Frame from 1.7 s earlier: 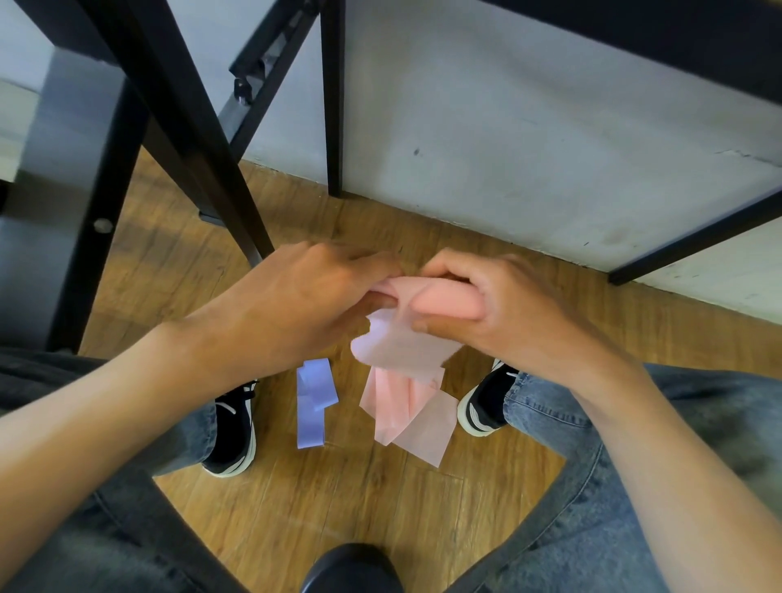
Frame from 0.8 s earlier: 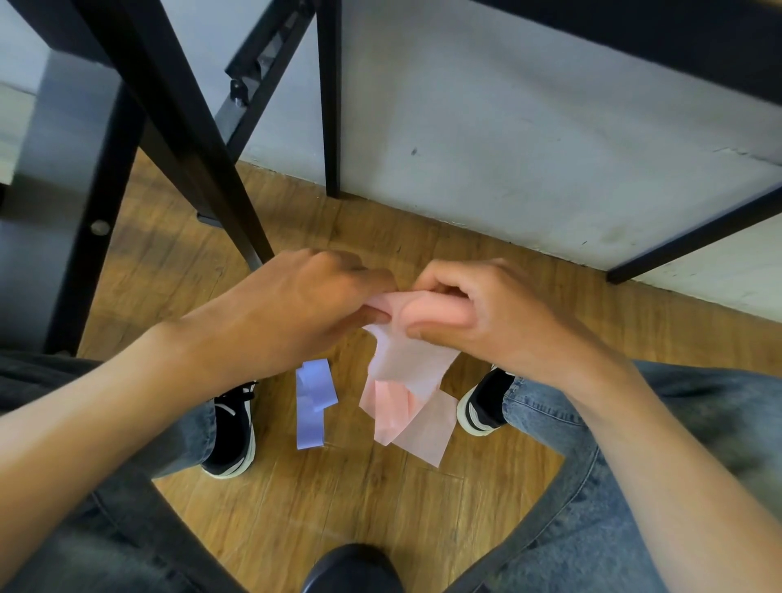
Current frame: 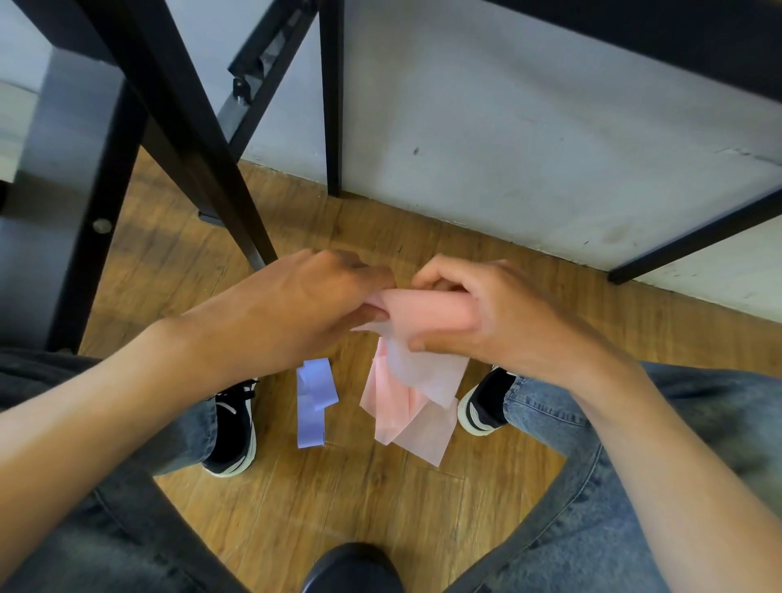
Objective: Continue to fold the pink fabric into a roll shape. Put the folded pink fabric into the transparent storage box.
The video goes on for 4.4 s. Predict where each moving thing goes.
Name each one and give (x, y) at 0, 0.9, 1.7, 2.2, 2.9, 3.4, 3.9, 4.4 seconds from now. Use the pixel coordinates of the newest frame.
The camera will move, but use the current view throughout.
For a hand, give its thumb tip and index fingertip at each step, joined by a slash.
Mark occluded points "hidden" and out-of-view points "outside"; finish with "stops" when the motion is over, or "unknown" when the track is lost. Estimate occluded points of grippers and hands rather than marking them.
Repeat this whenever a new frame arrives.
pink fabric strip: (419, 318) (417, 317) (398, 317) (401, 329) (413, 326) (433, 343) hidden hidden
left hand: (381, 316)/(384, 301) (383, 321)/(387, 310) (386, 343)/(395, 314) (394, 359)/(400, 323) (391, 350)/(388, 325) (424, 403)/(412, 335) unknown
right hand: (407, 341)/(415, 303) (409, 342)/(413, 299) (411, 330)/(429, 336) (411, 349)/(423, 353) (412, 347)/(418, 352) (409, 402)/(443, 344) unknown

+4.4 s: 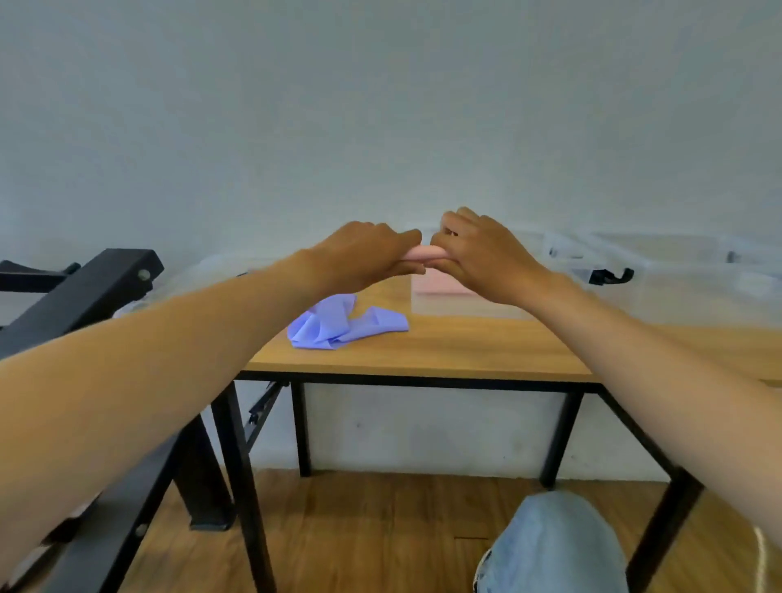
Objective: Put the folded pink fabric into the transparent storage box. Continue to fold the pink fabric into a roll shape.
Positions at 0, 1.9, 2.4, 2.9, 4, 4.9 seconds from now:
pink fabric strip: (424, 253) hidden (452, 285) stops

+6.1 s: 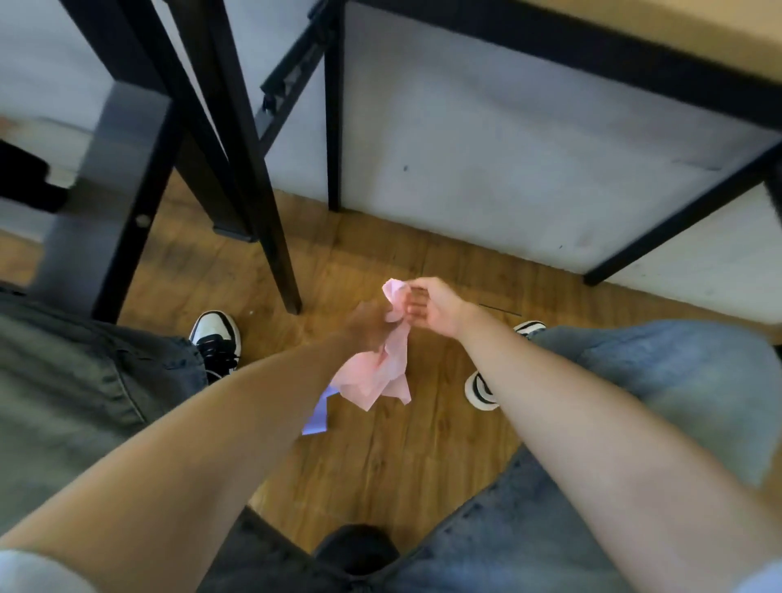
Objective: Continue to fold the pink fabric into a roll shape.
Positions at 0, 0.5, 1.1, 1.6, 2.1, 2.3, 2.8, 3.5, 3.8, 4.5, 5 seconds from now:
pink fabric strip: (384, 355) (373, 335) (351, 277) (355, 246) (360, 248) (362, 241) (369, 245) (383, 271) (366, 333) stops
left hand: (394, 321)/(389, 323) (393, 244)/(394, 259) (355, 184)/(341, 169) (352, 181)/(352, 174) (353, 196)/(356, 178) (342, 160)/(350, 180) (328, 168)/(327, 135) (314, 193)/(350, 177) (340, 238)/(369, 208) (347, 329)/(364, 313) (365, 386)/(355, 365)
right hand: (409, 291)/(401, 295) (386, 299)/(395, 234) (427, 203)/(413, 203) (441, 172)/(431, 157) (457, 163)/(439, 184) (448, 171)/(436, 183) (440, 167)/(433, 168) (461, 197)/(438, 176) (415, 243)/(395, 235) (386, 299)/(376, 308) (394, 366)/(391, 375)

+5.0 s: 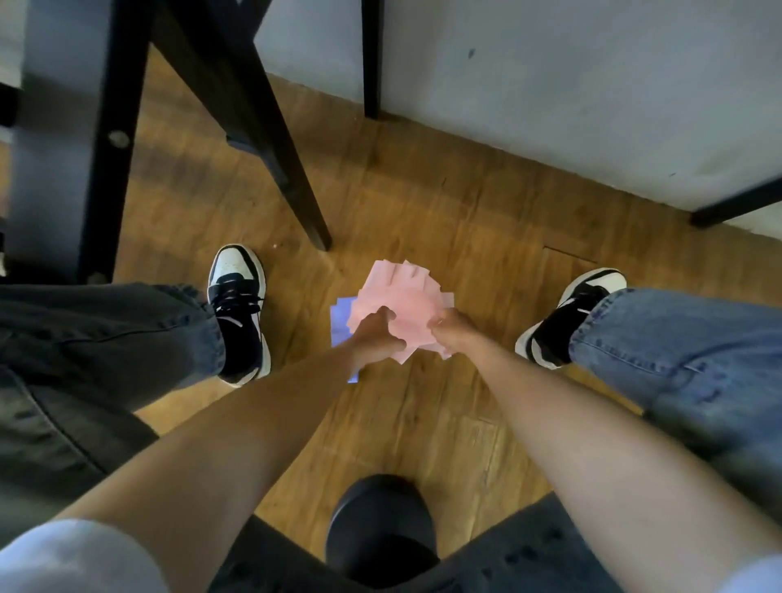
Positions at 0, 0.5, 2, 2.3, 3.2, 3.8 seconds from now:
pink fabric strip: (403, 303) (405, 297) (485, 215) (484, 105) outside outside
left hand: (401, 345)/(390, 318) (410, 333)/(397, 326) (412, 119)/(432, 172) (400, 114)/(423, 92) (385, 114)/(401, 72) (364, 89)/(372, 86)
right hand: (436, 322)/(432, 331) (425, 334)/(418, 329) (513, 161)/(497, 114) (555, 103)/(551, 87) (577, 118)/(559, 71) (588, 99)/(576, 92)

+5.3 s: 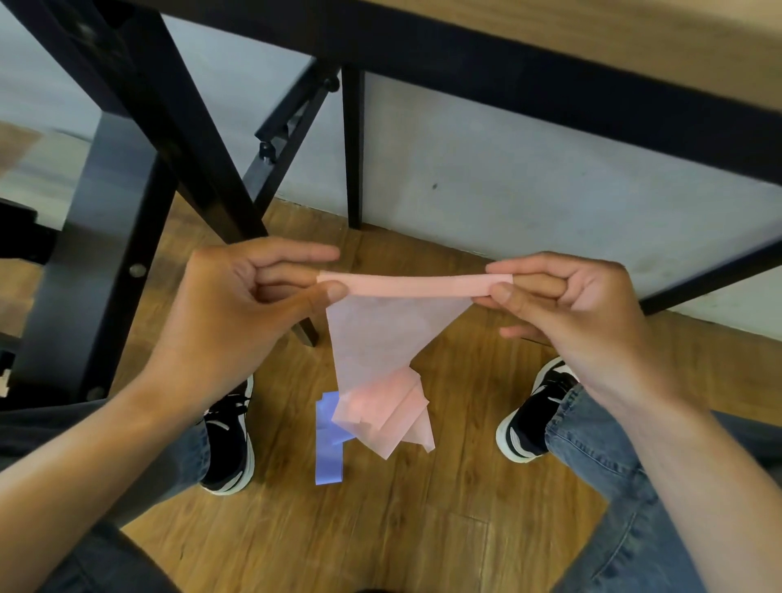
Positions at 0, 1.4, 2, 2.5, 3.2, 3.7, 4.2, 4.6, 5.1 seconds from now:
pink fabric strip: (391, 340) (398, 332) (399, 332) (402, 328) (406, 326) stops
left hand: (336, 290)/(337, 253) (332, 282)/(329, 238) (324, 271)/(321, 235) (329, 285)/(331, 249) (327, 278)/(327, 246) (333, 281)/(337, 258) (325, 279)/(328, 225) (325, 275)/(323, 248) (338, 285)/(339, 258)
right hand: (494, 294)/(488, 265) (504, 282)/(502, 245) (509, 275)/(510, 241) (515, 270)/(516, 258) (516, 272)/(517, 255) (510, 274)/(507, 261) (509, 279)/(507, 235) (522, 270)/(518, 253) (520, 265)/(520, 252)

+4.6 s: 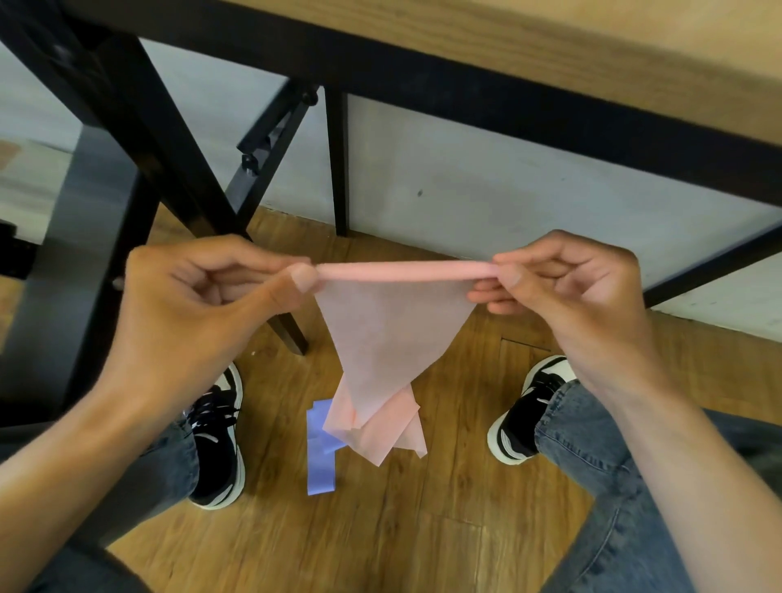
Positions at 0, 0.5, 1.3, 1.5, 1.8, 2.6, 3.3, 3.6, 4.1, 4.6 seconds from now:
pink fabric strip: (389, 333) (391, 334) (394, 334) (392, 333) (386, 334) (389, 340) (372, 357) (382, 361) (383, 366) (384, 367)
left hand: (307, 285)/(304, 258) (320, 294)/(320, 267) (321, 291)/(325, 266) (316, 292)/(320, 264) (321, 305)/(340, 266) (335, 297)/(346, 263) (371, 309)/(381, 286) (404, 340)/(402, 318) (395, 324)/(394, 320) (384, 333)/(392, 322)
right hand: (499, 275)/(495, 259) (498, 270)/(497, 257) (497, 274)/(501, 261) (511, 261)/(509, 259) (497, 277)/(490, 253) (481, 287)/(493, 259) (419, 334)/(407, 286) (415, 311)/(403, 299) (395, 324)/(401, 316) (393, 337)/(386, 315)

